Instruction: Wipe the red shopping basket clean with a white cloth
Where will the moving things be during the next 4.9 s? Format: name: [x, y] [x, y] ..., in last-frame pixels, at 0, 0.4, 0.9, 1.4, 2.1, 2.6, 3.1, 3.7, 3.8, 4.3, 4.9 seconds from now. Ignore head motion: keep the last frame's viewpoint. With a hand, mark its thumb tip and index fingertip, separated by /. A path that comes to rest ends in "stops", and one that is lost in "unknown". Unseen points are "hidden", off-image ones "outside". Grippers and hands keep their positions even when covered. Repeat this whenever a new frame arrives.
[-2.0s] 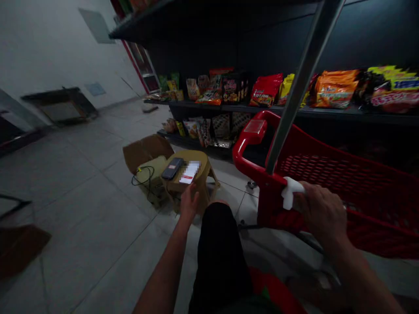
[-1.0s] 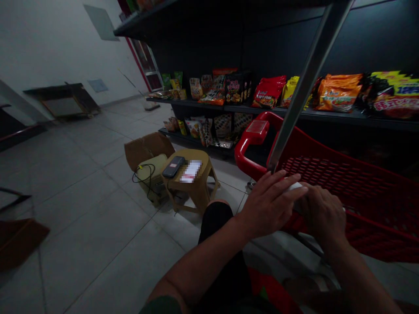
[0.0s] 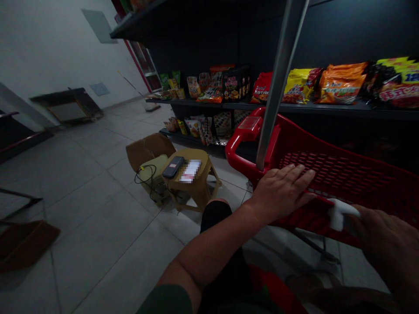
red shopping cart: [319, 179] [319, 179] [316, 180] [316, 181] [329, 187] [330, 188] [328, 185] [315, 176] [314, 175] [312, 174] [330, 176]
white cloth: [342, 213] [307, 196] [317, 205] [347, 220] [322, 207] [344, 214] [320, 205] [298, 197] [327, 208] outside [323, 196]
left hand: [317, 197]/[313, 174] [313, 194]/[305, 178] [293, 189]/[299, 170] [291, 189]/[286, 186] [286, 183]/[285, 179] [301, 190]/[292, 176] [292, 187]/[284, 186] [303, 188]/[298, 177] [302, 189]/[297, 180] [302, 187]/[295, 185] [322, 181]/[321, 164]
right hand: [347, 218]/[348, 211] [313, 201]/[313, 196] [321, 209]/[320, 201] [354, 225]/[353, 218] [331, 212]/[328, 204] [298, 196]/[295, 188] unknown

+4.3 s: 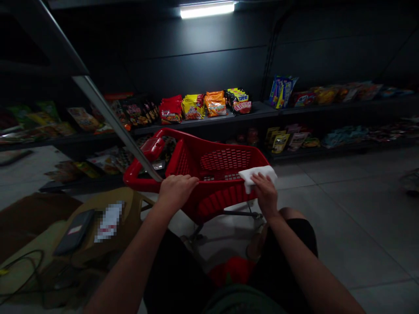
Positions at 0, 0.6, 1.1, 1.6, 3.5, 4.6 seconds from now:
red shopping cart: [205, 171] [212, 167] [209, 167] [211, 166] [211, 169] [212, 165]
white cloth: [257, 176] [217, 181] [249, 185] [206, 194] [246, 199] [222, 207]
left hand: [199, 183]/[199, 183] [205, 174]/[205, 162] [208, 174]/[208, 166] [210, 173]/[209, 165] [211, 179]/[205, 183] [219, 176]/[214, 177]
right hand: [254, 185]/[249, 178] [202, 198]/[194, 194] [258, 182]/[257, 177] [210, 194]/[206, 191] [261, 190]/[259, 191] [223, 204]/[222, 196]

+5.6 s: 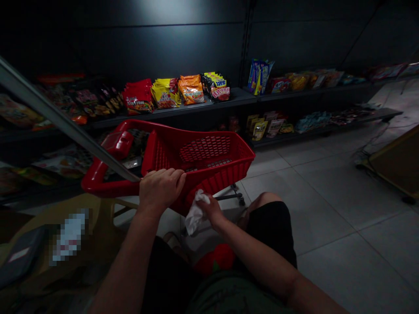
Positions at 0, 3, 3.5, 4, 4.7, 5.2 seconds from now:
white cloth: [196, 212] [181, 223] [188, 220] [203, 199] [199, 201] [208, 192]
left hand: [184, 176]/[180, 176] [191, 185]/[198, 168] [188, 184]/[197, 171] stops
right hand: [203, 196]/[205, 194] [179, 207]/[179, 205] [191, 206]/[192, 207] [209, 191]/[210, 188] [203, 188]/[202, 185] [212, 181]/[212, 179]

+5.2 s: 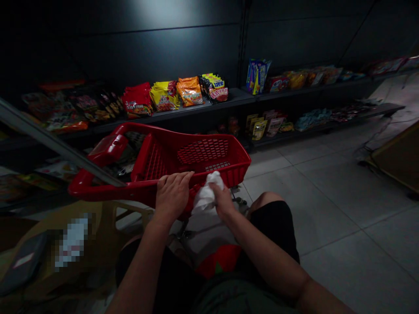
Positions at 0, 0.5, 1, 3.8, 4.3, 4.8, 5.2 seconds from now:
red shopping cart: [174, 164] [173, 165] [170, 166] [176, 161] [182, 159] [189, 157] [187, 158]
white cloth: [208, 193] [238, 169] [242, 164] [194, 211] [196, 214] [191, 210] [195, 166]
left hand: [187, 184]/[193, 173] [187, 185]/[194, 174] [181, 186]/[188, 176] [185, 182]/[190, 172] [191, 182]/[196, 172] [194, 180]/[199, 170] [193, 177]/[197, 172]
right hand: [212, 182]/[212, 180] [235, 174]/[240, 164] [241, 171]/[241, 162] [201, 201]/[207, 200] [198, 203]/[203, 202] [194, 201]/[193, 198] [206, 178]/[199, 169]

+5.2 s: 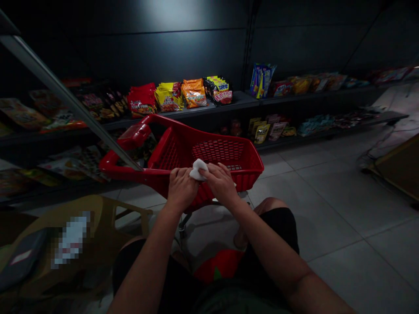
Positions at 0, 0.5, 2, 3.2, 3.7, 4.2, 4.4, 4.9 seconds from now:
red shopping cart: [191, 160] [184, 160] [169, 171] [171, 158] stops
white cloth: [198, 169] [241, 173] [221, 182] [219, 178] [219, 195] [217, 201] [221, 199] [209, 212]
left hand: [196, 180]/[200, 174] [183, 173]/[186, 172] [195, 201]/[191, 211] [195, 191]/[190, 200] [204, 194]/[198, 196] stops
right hand: [209, 181]/[202, 172] [246, 178]/[242, 173] [228, 186]/[221, 184] [220, 186]/[219, 178] [221, 188]/[221, 179] [220, 187]/[219, 179] [220, 189]/[218, 181] [213, 200]/[214, 188]

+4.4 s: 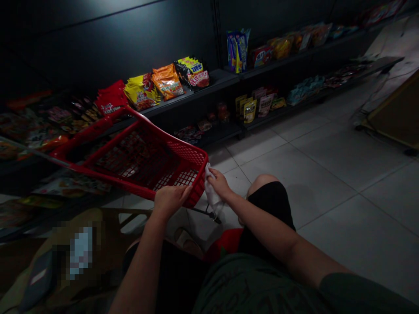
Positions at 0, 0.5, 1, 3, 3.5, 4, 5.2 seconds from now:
white cloth: [211, 188] [201, 203] [201, 203] [211, 188] [211, 187] [203, 203] [207, 197]
right hand: [209, 179]/[206, 171] [203, 190]/[203, 179] [201, 194]/[200, 182] [213, 182]/[213, 178] [215, 179]/[215, 177] [208, 191]/[204, 193] [210, 185]/[213, 182]

